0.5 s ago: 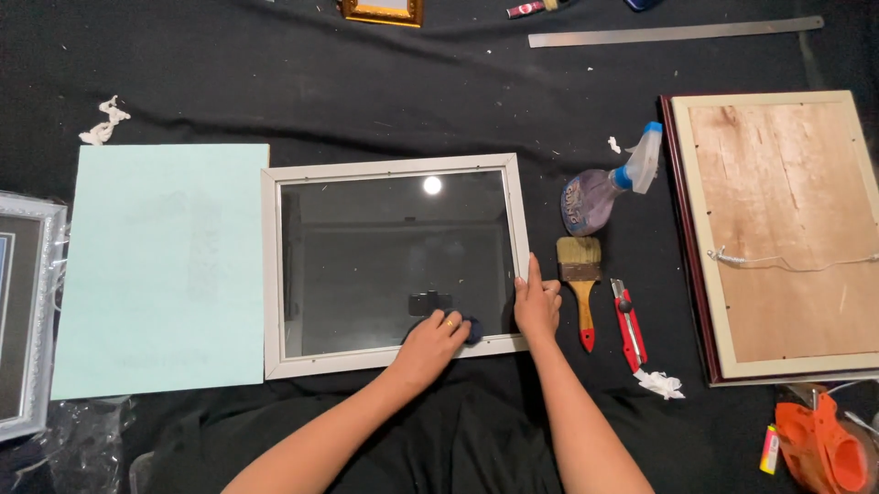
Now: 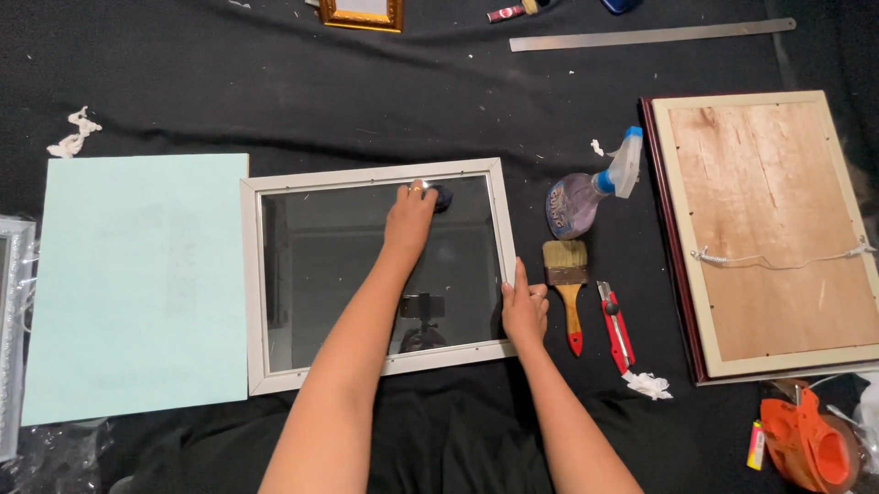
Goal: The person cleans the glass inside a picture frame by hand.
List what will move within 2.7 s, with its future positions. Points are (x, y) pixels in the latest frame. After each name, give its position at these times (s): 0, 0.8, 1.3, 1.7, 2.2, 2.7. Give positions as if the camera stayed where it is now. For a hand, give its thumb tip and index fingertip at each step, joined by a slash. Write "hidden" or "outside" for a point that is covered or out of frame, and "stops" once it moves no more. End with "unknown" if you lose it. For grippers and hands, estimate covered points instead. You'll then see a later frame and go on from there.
dark blue cleaning cloth: (439, 198) (475, 310) (469, 204) (483, 306) (476, 185) (478, 196)
left hand: (424, 202)/(429, 197) (463, 313)/(470, 306) (460, 209)/(463, 200) (473, 305)/(478, 303) (465, 186)/(468, 180) (469, 197)/(473, 187)

